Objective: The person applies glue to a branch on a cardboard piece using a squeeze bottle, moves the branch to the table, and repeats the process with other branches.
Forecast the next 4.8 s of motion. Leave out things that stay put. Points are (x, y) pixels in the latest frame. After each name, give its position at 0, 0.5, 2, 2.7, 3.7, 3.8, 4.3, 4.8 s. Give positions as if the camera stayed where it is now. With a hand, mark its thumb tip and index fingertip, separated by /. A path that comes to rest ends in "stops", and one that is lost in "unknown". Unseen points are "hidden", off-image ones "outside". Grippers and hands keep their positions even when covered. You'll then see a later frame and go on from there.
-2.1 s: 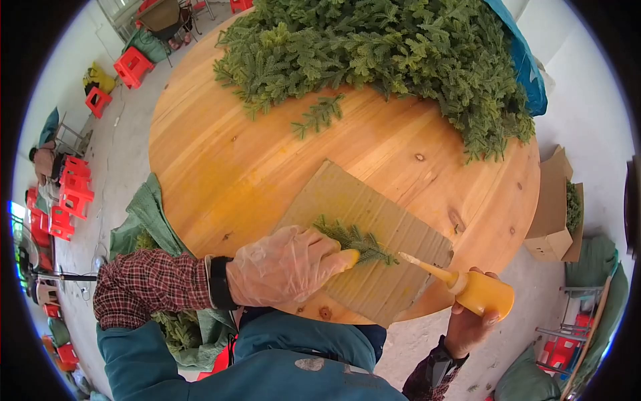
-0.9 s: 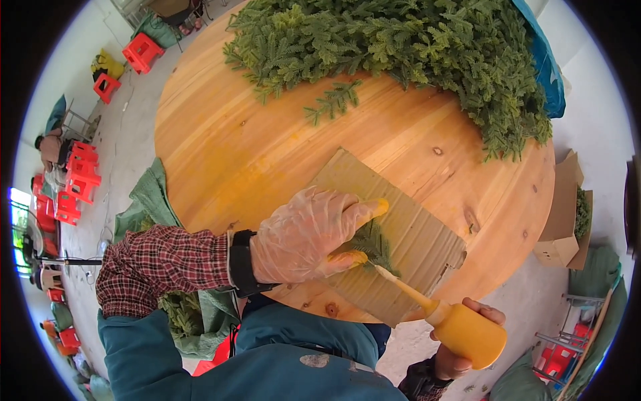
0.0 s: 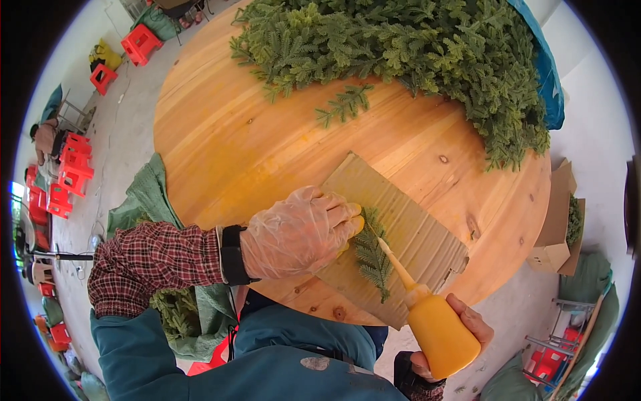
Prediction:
yellow squeeze bottle: (438, 330) (431, 343) (447, 382) (453, 391) (432, 387) (432, 386) (436, 386) (464, 381)
green fir branch: (372, 251) (372, 250) (377, 250) (387, 284) (391, 274) (391, 275) (391, 275) (380, 258)
left hand: (332, 247)/(356, 221) (337, 246)/(354, 219) (338, 242)/(354, 220) (370, 273)/(380, 260) (370, 271)/(375, 257) (370, 271)/(376, 257) (368, 270)/(377, 256) (353, 237)/(367, 225)
right hand: (397, 359)/(468, 317) (386, 372)/(461, 326) outside/(477, 365) outside/(481, 381) outside/(459, 382) outside/(467, 377) outside/(462, 378) outside/(491, 364)

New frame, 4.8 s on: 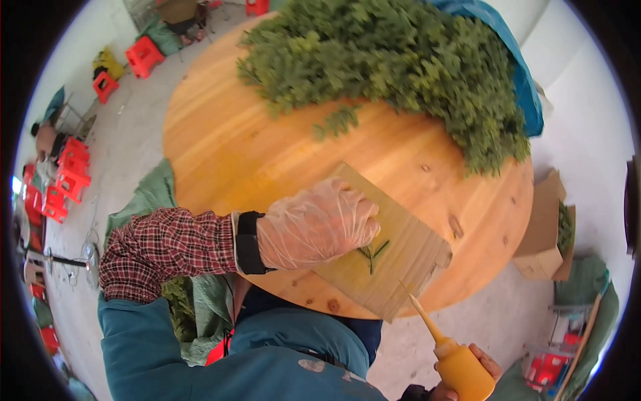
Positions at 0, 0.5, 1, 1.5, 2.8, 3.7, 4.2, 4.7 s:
yellow squeeze bottle: (461, 370) (454, 334) (467, 346) (465, 337) (421, 336) (447, 362) (454, 362) (455, 358)
green fir branch: (371, 251) (242, 162) stops
green fir branch: (338, 121) (338, 121) (363, 143) (352, 254) (353, 252) (354, 257) (356, 252) (356, 252)
left hand: (346, 234)/(358, 223) (280, 135)/(269, 130) (333, 137)/(341, 124) (310, 236)/(334, 211) (308, 266)/(331, 252) (309, 266)/(329, 250) (309, 265)/(329, 250) (314, 260)/(332, 247)
right hand: (448, 399)/(486, 354) (451, 364)/(472, 308) (467, 371)/(482, 330) (477, 362)/(483, 317) (390, 364)/(449, 320) (428, 389)/(473, 347) (431, 390)/(480, 342) (488, 331)/(456, 333)

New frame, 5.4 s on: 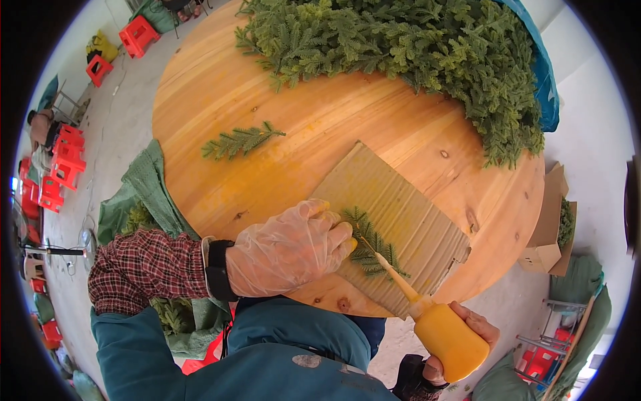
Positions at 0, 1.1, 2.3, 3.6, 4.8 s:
yellow squeeze bottle: (447, 337) (480, 343) (476, 318) (438, 307) (440, 328)
green fir branch: (371, 246) (360, 208) (292, 150) stops
green fir branch: hidden hidden (269, 46) (359, 229) (365, 229)
left hand: (321, 256)/(340, 240) (310, 210)/(345, 174) (233, 30)/(236, 28) (314, 253)/(334, 222) (321, 242)/(337, 222)
right hand: (428, 365)/(475, 318) (476, 371)/(498, 327) (478, 342)/(490, 301) (424, 337)/(462, 288) (414, 361)/(468, 311)

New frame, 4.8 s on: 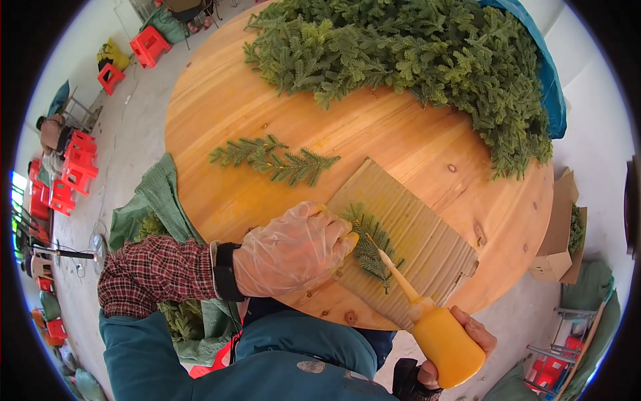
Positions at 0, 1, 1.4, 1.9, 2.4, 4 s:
yellow squeeze bottle: (444, 341) (445, 361) (454, 368) (491, 320) (464, 339) (464, 360)
green fir branch: (372, 244) (370, 243) (369, 243) (370, 243) (370, 243) (377, 258)
left hand: (329, 256)/(344, 237) (322, 264)/(349, 236) (329, 257)/(344, 234) (328, 259)/(345, 236) (330, 256)/(345, 237) (351, 253)/(378, 226)
right hand: (416, 372)/(472, 324) (416, 389)/(473, 342) (437, 394)/(486, 343) (493, 351)/(503, 305) (449, 368)/(486, 314) (451, 387)/(488, 339)

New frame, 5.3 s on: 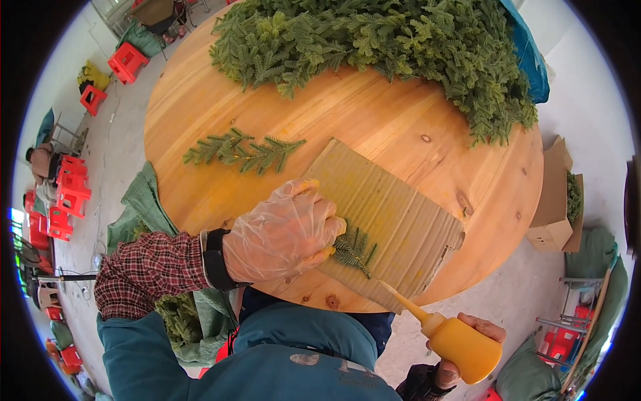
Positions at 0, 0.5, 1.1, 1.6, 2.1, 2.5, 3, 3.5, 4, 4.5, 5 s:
yellow squeeze bottle: (461, 346) (474, 328) (465, 316) (472, 313) (481, 317) (485, 317) (482, 303) (465, 275) (464, 306) (442, 302) (429, 295)
green fir branch: (353, 250) (255, 155) (224, 202) stops
green fir branch: hidden hidden hidden (277, 67) (340, 106) (385, 136) (333, 195) (345, 224) (338, 218) stops
left hand: (323, 251)/(328, 227) (225, 172)/(219, 141) (279, 97)/(258, 99) (239, 66)/(241, 57) (292, 67)/(295, 66) (328, 108)/(334, 127) (286, 195)/(284, 164) (303, 220)/(327, 191) (299, 259)/(321, 228) stops
right hand: (447, 369)/(483, 319) (470, 356)/(491, 303) (464, 341)/(473, 291) (476, 337)/(484, 289) (481, 342)/(492, 297) (488, 334)/(500, 297) (496, 326)/(494, 286) (485, 294)/(474, 259) (462, 334)/(486, 277) (418, 333)/(470, 273) (390, 318)/(459, 271)

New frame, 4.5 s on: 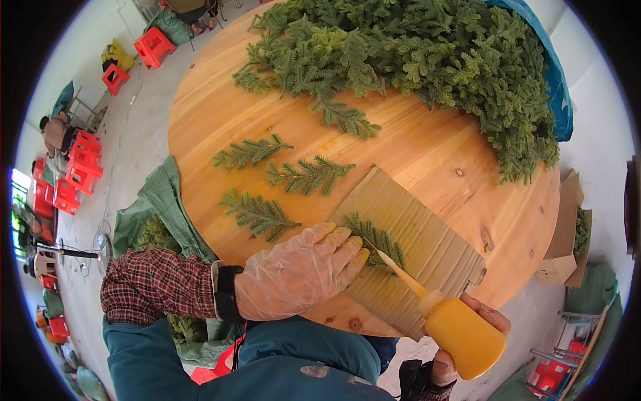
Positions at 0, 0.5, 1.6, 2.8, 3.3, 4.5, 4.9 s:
yellow squeeze bottle: (461, 333) (451, 326) (452, 335) (464, 355) (471, 367) (479, 312) (460, 294)
green fir branch: (375, 242) (375, 241) (376, 243) (378, 242) hidden (332, 190) (261, 162)
right hand: (438, 360)/(486, 307) (416, 345)/(479, 306) (441, 331)/(483, 320) (433, 375)/(494, 330) (438, 390)/(501, 348) (499, 337)/(493, 300) (472, 313)/(469, 281)

